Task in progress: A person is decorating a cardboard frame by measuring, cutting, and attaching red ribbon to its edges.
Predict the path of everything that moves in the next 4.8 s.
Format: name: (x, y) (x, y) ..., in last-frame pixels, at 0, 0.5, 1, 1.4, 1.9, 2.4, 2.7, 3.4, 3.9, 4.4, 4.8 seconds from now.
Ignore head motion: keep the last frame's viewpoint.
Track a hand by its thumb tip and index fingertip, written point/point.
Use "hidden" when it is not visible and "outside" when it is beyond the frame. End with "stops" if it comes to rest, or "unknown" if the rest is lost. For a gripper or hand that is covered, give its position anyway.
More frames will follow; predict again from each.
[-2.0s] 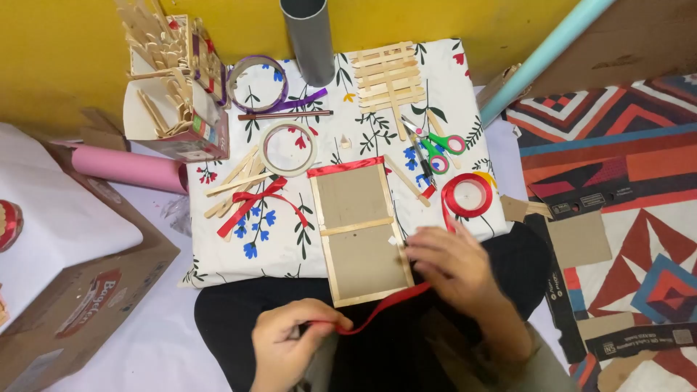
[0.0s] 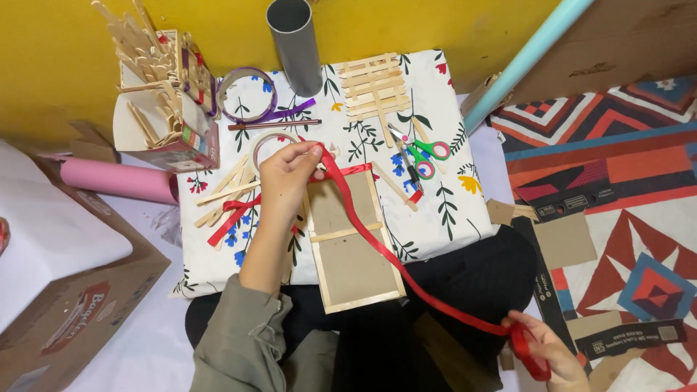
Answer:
red ribbon spool: (528, 351) (532, 362) (538, 379) outside outside (465, 352) stops
red ribbon strip: (357, 221) (398, 227) (397, 227) (398, 230) (399, 234) (390, 225) (387, 217) (391, 223) (386, 237) stops
left hand: (316, 151)/(318, 146) (364, 167)/(367, 163) (362, 169)/(364, 165) (363, 169)/(364, 169) (364, 169)/(363, 164) (357, 171)/(363, 163) (356, 171)/(366, 163) (358, 172)/(365, 164) (362, 172)/(358, 168) stops

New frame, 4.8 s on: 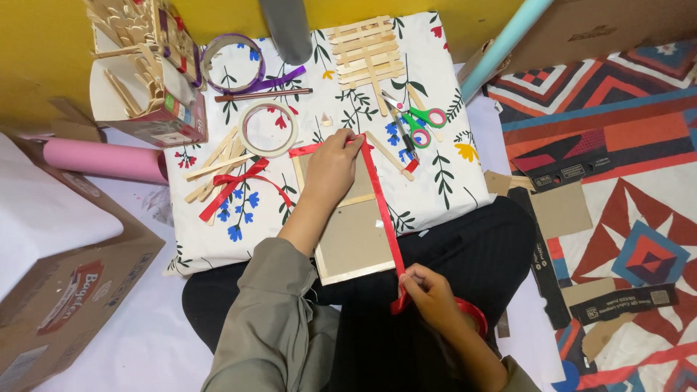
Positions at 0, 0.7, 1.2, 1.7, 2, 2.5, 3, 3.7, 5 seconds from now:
red ribbon strip: (383, 209) (384, 207) (385, 205) (385, 206) (383, 208) (385, 210) (371, 206) (382, 196) (382, 192)
clear pen with black cap: (402, 130) (402, 130) (402, 130) (402, 130) (402, 130) (402, 130) (402, 130) (403, 132) (444, 299)
left hand: (356, 146)/(357, 141) (355, 149)/(359, 140) (354, 150)/(359, 140) (355, 151)/(359, 140) (348, 150)/(354, 128) (403, 280)/(406, 275) (398, 266)/(403, 269) (387, 257)/(394, 259) (395, 255)/(398, 254)
right hand: (403, 279)/(400, 288) (402, 279)/(404, 278) (410, 272)/(399, 279) (407, 274)/(394, 282) (410, 276)/(399, 285) (412, 279)/(407, 293) (402, 269)/(395, 274) (408, 159)/(417, 155) (408, 275)/(416, 266)

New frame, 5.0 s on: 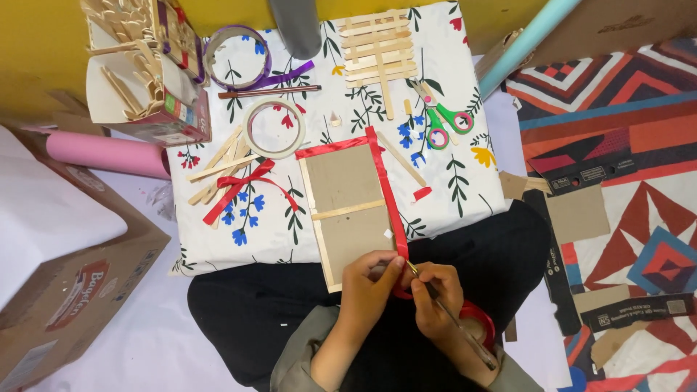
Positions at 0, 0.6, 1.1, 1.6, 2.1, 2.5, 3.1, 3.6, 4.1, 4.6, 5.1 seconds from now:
red ribbon strip: (389, 196) (398, 198) (404, 197) (400, 196) (400, 196) (399, 195) (397, 192) (390, 193) (392, 198) (415, 205) (420, 209)
clear pen with black cap: (451, 314) (459, 295) (466, 287) (461, 314) (463, 308) (467, 302) (377, 115) (388, 123) stops
green-handled scissors: (440, 115) (440, 115) (440, 115) (440, 115) (440, 115) (440, 115) (440, 115) (445, 112) (456, 236) (464, 245) (470, 295)
left hand: (401, 264)/(404, 261) (402, 265)/(401, 258) (407, 270)/(409, 255) (409, 272)/(406, 249) (408, 274)/(405, 250) (406, 271)/(403, 248) (389, 268)/(387, 240) (395, 268)/(393, 239) (407, 275)/(412, 249) (411, 277)/(415, 254) (414, 279)/(421, 256)
right hand: (413, 283)/(422, 276) (409, 269)/(433, 255) (416, 266)/(436, 249) (417, 282)/(422, 274) (421, 279)/(427, 271) (429, 268)/(436, 260) (392, 135)/(411, 142) (445, 131)/(460, 116) (424, 259)/(433, 231) (424, 260)/(440, 239) (457, 338)/(456, 293)

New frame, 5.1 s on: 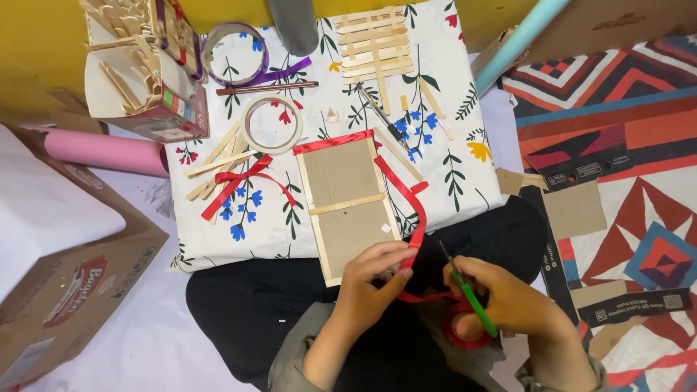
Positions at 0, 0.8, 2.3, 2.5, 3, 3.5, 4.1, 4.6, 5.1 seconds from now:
red ribbon strip: (416, 205) (418, 207) (415, 230) (415, 229) (413, 231) (409, 230) (411, 235) (409, 234) (402, 224)
green-handled scissors: (465, 289) (453, 293) (445, 316) (443, 314) (442, 316) (438, 317) (434, 319) (480, 242) (440, 149)
left hand: (410, 275)/(417, 252) (411, 284)/(423, 261) (415, 298)/(417, 294) (412, 297)/(415, 293) (413, 300)/(415, 296) (409, 301)/(408, 299) (412, 305)/(411, 302) (395, 296)/(401, 285) (363, 259)/(368, 252)
right hand: (453, 333)/(452, 289) (451, 336)/(465, 309) (474, 353)/(441, 337) (471, 349)/(444, 337) (475, 353)/(440, 338) (466, 347)/(441, 337) (465, 348)/(438, 339) (454, 269)/(463, 241) (440, 172)/(460, 159)

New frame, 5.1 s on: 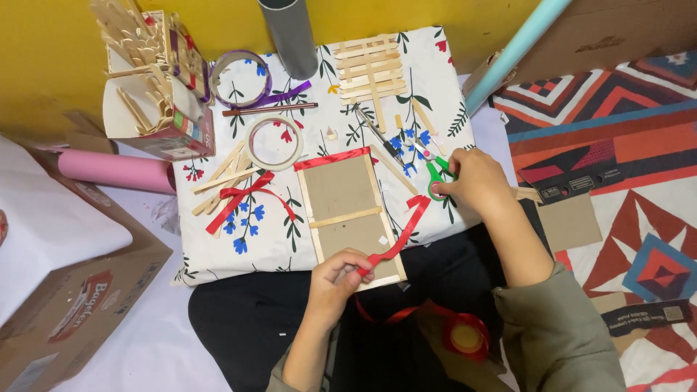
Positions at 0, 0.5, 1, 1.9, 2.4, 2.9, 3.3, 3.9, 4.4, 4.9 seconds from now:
red ribbon spool: (466, 336) (457, 337) (471, 340) (391, 93) stops
red ribbon strip: (401, 240) (375, 240) (375, 233) (376, 231) (353, 231) (354, 234) (353, 234) (343, 205) stops
white tape roll: (273, 143) (273, 143) (273, 143) (273, 143) (273, 143) (273, 143) (273, 143) (273, 143) (275, 141) (268, 175)
left hand: (363, 274)/(368, 267) (328, 257)/(323, 260) (319, 251)/(321, 247) (319, 247)/(318, 243) (296, 254)/(296, 244) (297, 254)/(293, 233) (314, 265)/(298, 243) (282, 229)/(282, 227) (283, 171)/(280, 160) (286, 205)/(277, 194)
right hand: (436, 190)/(455, 177) (459, 334)/(444, 314) (471, 323)/(457, 321) (404, 93)/(407, 66) (419, 222)/(417, 212) (420, 238)/(417, 222) (423, 230)/(420, 223) (415, 179)/(406, 182) (424, 177)/(420, 167) (435, 176)/(432, 170)

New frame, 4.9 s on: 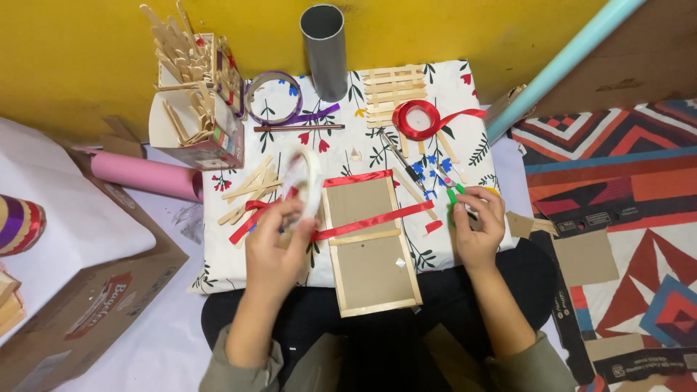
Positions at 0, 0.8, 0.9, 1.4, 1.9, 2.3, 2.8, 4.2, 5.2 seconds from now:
green-handled scissors: (451, 189) (451, 189) (451, 189) (451, 189) (461, 197) (462, 206) (473, 207) (374, 333) (375, 331)
white tape roll: (302, 191) (316, 297) (311, 311) (311, 340) (294, 307) (301, 298) (295, 303) (327, 317) (325, 314)
left hand: (314, 220)/(307, 208) (340, 319)/(335, 298) (334, 329)/(333, 313) (319, 336)/(316, 329) (299, 304)/(302, 296) (309, 291)/(310, 283) (301, 293)/(303, 287) (350, 307)/(349, 304) (349, 307)/(349, 303)
right hand: (455, 203)/(453, 197) (363, 329)/(368, 327) (363, 328)/(367, 329) (371, 316)/(378, 307) (461, 219)/(477, 194) (470, 226)/(481, 206) (482, 226)/(484, 210) (360, 379)/(365, 333) (364, 373)/(366, 333)

